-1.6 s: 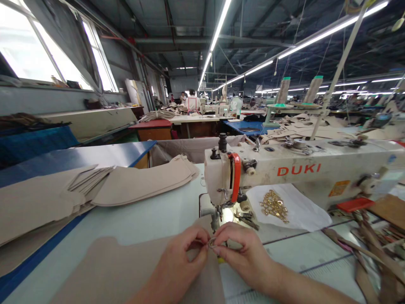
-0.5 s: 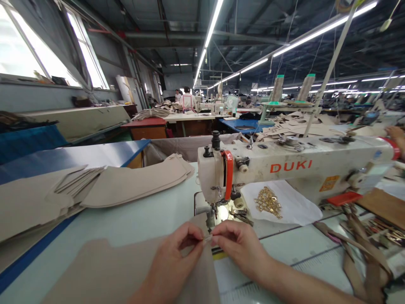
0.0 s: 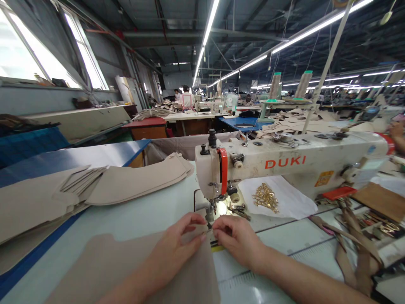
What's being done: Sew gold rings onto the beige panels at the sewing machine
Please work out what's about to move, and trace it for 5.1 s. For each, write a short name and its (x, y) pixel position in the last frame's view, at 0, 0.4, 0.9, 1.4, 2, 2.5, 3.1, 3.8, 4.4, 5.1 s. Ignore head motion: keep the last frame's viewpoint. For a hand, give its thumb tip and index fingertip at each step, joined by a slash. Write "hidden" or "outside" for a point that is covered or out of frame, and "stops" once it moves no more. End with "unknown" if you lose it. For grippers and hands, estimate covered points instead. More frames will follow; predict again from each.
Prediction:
beige panel: (136, 267) (136, 267) (136, 267) (136, 267) (140, 280) (145, 275) (143, 278) (140, 278) (157, 249) (161, 241)
gold ring with beige tab: (208, 231) (206, 230) (210, 231) (213, 233) (212, 231) (214, 228) (214, 230) (213, 229) (216, 209) (216, 206)
left hand: (200, 233)/(204, 223) (197, 248)/(201, 225) (209, 234)/(212, 238) (209, 234)/(212, 238) (210, 233)/(213, 240) (213, 231)/(214, 236) (214, 232)/(214, 237) (211, 232)/(215, 235) (215, 209)/(218, 213) (215, 207)/(218, 209)
right hand: (217, 233)/(214, 238) (216, 233)/(214, 234) (213, 233)/(216, 235) (227, 244)/(225, 250) (215, 267)/(218, 267) (216, 268)/(218, 268) (216, 263)/(218, 261) (215, 256)/(217, 252) (219, 228)/(220, 226) (219, 224)/(220, 223)

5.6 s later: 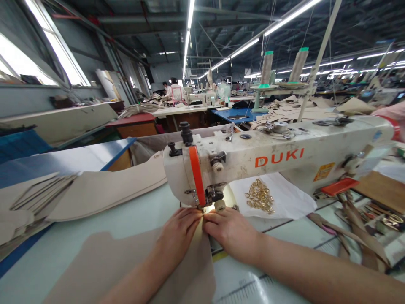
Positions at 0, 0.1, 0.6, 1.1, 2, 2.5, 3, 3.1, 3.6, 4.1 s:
beige panel: (134, 266) (129, 274) (129, 282) (136, 271) (126, 278) (23, 254) hidden outside (94, 193) (86, 197)
beige panel: (11, 208) (11, 208) (11, 208) (11, 208) (11, 208) (11, 208) (11, 208) (11, 208) (11, 208) outside
left hand: (199, 217)/(205, 218) (199, 220)/(205, 218) (195, 229)/(204, 221) (195, 227)/(204, 219) (198, 226)/(204, 218) unknown
right hand: (207, 235)/(207, 233) (207, 236)/(207, 233) (206, 246)/(209, 244) (206, 242)/(210, 240) (206, 244)/(207, 242) (199, 280)/(193, 276) (193, 282)/(176, 278) (194, 275)/(179, 272) (195, 271)/(184, 271) (193, 282)/(181, 283)

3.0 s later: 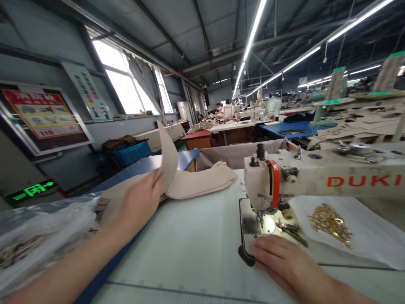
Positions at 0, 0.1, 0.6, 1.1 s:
beige panel: (166, 160) (175, 141) (200, 181) (199, 182)
left hand: (162, 179)/(166, 171) (182, 169)/(186, 163) (202, 193)/(197, 182) (133, 197)/(136, 203)

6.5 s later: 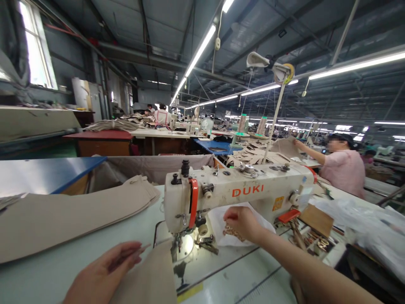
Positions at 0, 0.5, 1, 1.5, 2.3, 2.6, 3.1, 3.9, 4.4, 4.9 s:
gold ring: (226, 224) (202, 250) (162, 271) (164, 274) (163, 282) (164, 284) (161, 289) (161, 285) (162, 284) (164, 281)
small beige tab: (146, 247) (150, 259) (156, 275) (159, 276) (159, 284) (155, 290) (156, 298) (162, 283) (164, 285) (167, 282)
left hand: (135, 253)/(135, 248) (142, 266)/(145, 265) (152, 283)/(153, 286) (155, 283)/(154, 289) (161, 292)/(156, 289) (159, 266)/(158, 279) (163, 291)/(158, 292) (157, 293)/(151, 295) (162, 286)/(154, 285) (163, 291)/(163, 284)
right hand: (227, 221)/(223, 224) (208, 256)/(209, 251) (157, 276)/(166, 271) (165, 274)/(167, 278) (163, 285)/(167, 285) (165, 284)/(172, 283) (161, 286)/(168, 286) (168, 283)/(169, 290) (163, 288)/(173, 279) (166, 283)/(172, 287)

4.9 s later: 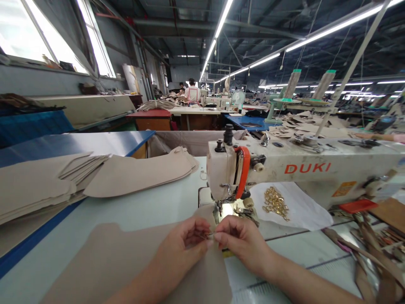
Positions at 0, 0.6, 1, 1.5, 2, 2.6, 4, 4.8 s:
beige panel: (138, 262) (138, 262) (138, 262) (138, 262) (138, 262) (137, 271) (137, 274) (134, 275)
small beige tab: (213, 236) (213, 235) (216, 237) (218, 232) (220, 226) stops
left hand: (210, 242)/(209, 236) (207, 240)/(210, 233) (206, 253)/(208, 223) (216, 236)/(220, 241) (215, 234)/(217, 243) (217, 233)/(219, 240) (220, 231)/(222, 236) (217, 236)/(223, 236)
right hand: (213, 237)/(218, 241) (217, 240)/(219, 243) (217, 238)/(222, 240) (219, 236)/(223, 239) (226, 228)/(223, 236) (228, 242)/(226, 240) (224, 271)/(226, 270) (223, 259)/(225, 256)

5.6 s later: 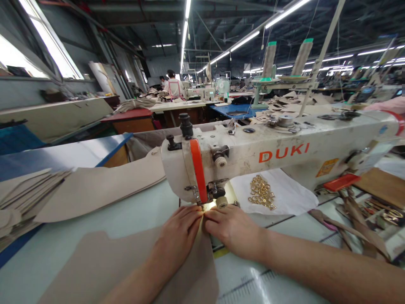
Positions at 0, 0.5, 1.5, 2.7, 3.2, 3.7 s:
beige panel: (133, 267) (132, 267) (126, 277) (110, 301) outside (51, 140)
small beige tab: (202, 212) (202, 211) (202, 215) (197, 227) (191, 243) hidden
left hand: (199, 218)/(205, 215) (200, 215)/(205, 213) (197, 225)/(202, 215) (190, 236)/(198, 224) outside outside/(29, 155)
right hand: (207, 233)/(209, 231) (207, 231)/(209, 230) (207, 246)/(210, 244) (203, 259)/(203, 257) (198, 291)/(192, 289) (199, 275)/(184, 282)

